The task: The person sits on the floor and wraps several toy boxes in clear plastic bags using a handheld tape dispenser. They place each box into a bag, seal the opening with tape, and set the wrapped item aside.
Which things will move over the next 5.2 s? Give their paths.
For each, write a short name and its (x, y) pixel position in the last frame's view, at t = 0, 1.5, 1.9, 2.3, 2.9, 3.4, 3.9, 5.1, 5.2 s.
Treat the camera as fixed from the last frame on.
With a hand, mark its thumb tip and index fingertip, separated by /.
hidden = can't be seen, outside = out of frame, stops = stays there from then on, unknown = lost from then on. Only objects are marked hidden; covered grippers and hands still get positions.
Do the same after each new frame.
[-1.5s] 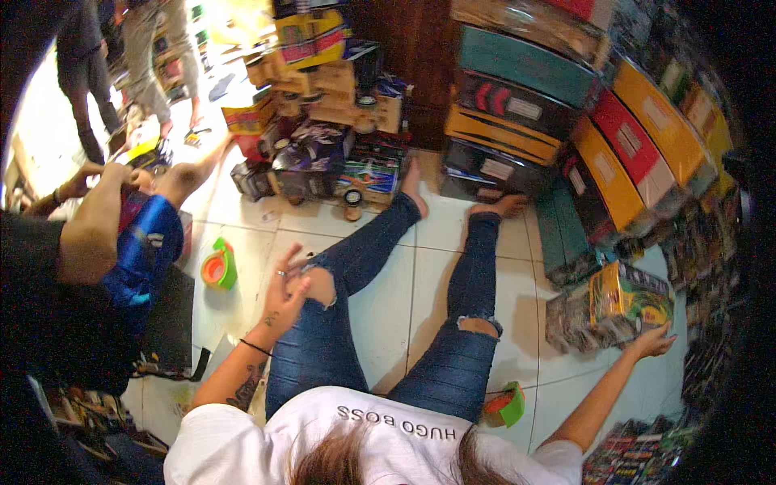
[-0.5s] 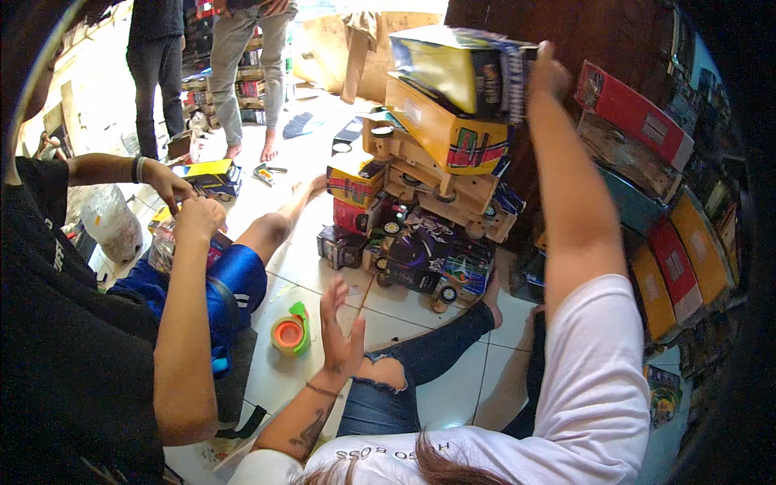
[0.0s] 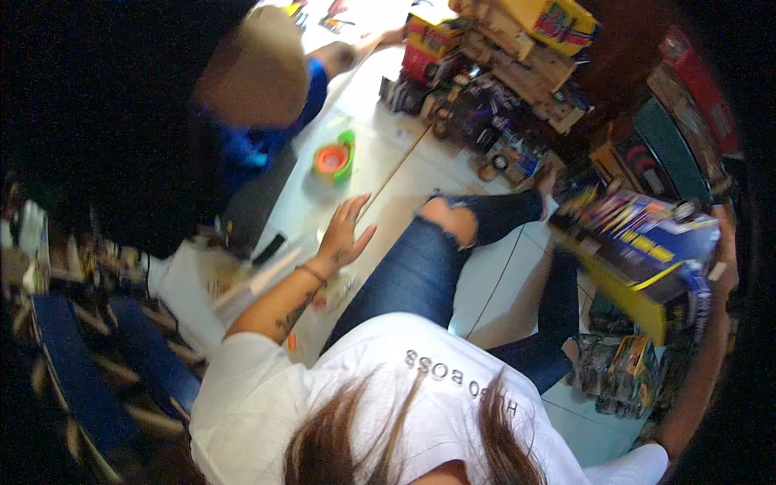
blue and yellow wooden toy bus: (637, 257) (591, 298) stops
clear plastic bag: hidden (275, 276) (441, 221) (412, 263) (400, 270) (467, 260) (384, 264) (478, 266) (437, 257)
left hand: (371, 228)/(365, 197) (270, 238)/(263, 248) (375, 215)/(377, 216) (364, 227)/(357, 227) (292, 244)/(284, 258) (424, 285)/(426, 282) (261, 208)/(265, 205) (394, 122)/(411, 137) (391, 151)/(400, 141)
right hand: (711, 201)/(697, 217) (667, 402)/(682, 366) (460, 276)/(440, 251) (459, 281)/(446, 287) (516, 308)/(503, 322) (548, 296)/(525, 300) (520, 292)/(519, 303) (593, 276)/(574, 297) (516, 287)/(539, 275)

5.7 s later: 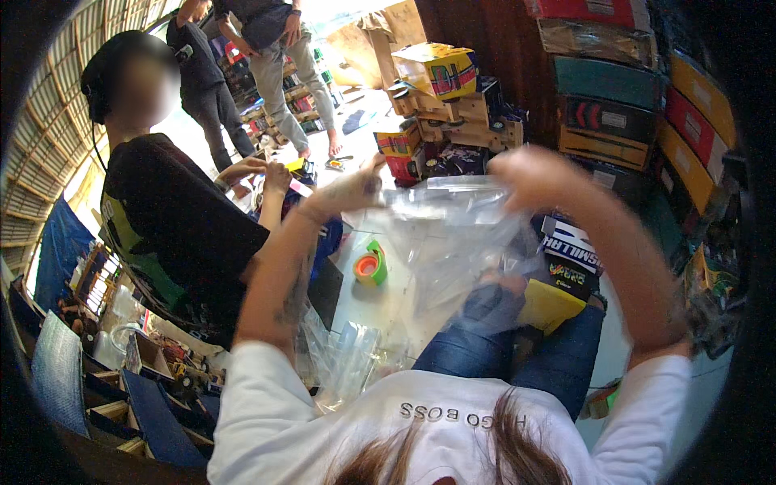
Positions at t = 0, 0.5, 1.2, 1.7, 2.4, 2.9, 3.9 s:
blue and yellow wooden toy bus: (564, 269) (564, 269) (564, 269) (564, 269) (564, 269) (568, 274) (579, 282)
clear plastic bag: (449, 242) (574, 182) (578, 189) (576, 187) (572, 209) (581, 245) (583, 254)
left hand: (391, 207)/(372, 191) (555, 199)/(541, 197) (552, 166)/(543, 167) (540, 189)/(536, 185) (524, 203)/(516, 205) (492, 312)/(498, 308) (504, 299)/(503, 291)
right hand: (510, 212)/(501, 181) (632, 231)/(637, 232) (623, 210)/(622, 207) (622, 221)/(618, 233) (620, 264)/(620, 261) (562, 358)/(561, 349) (596, 301)/(591, 301)

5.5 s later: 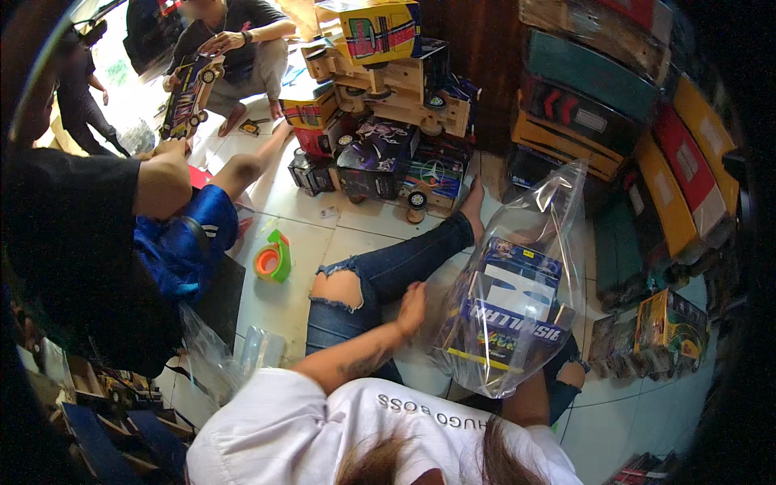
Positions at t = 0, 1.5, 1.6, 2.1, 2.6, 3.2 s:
blue and yellow wooden toy bus: (509, 309) (457, 333) (459, 333) (458, 335) (457, 337) (521, 298)
clear plastic bag: (512, 285) (451, 324) (450, 328) (447, 334) (453, 336) (469, 305)
left hand: (418, 296)/(418, 286) (299, 195)/(295, 190) (294, 205)/(293, 198) (290, 213)/(287, 212) (281, 199)/(282, 199) (266, 162)/(266, 173)
right hand: (526, 310)/(518, 311) (643, 312)/(632, 315) (643, 316)/(635, 318) (626, 315)/(621, 335) (641, 322)/(619, 339) unknown

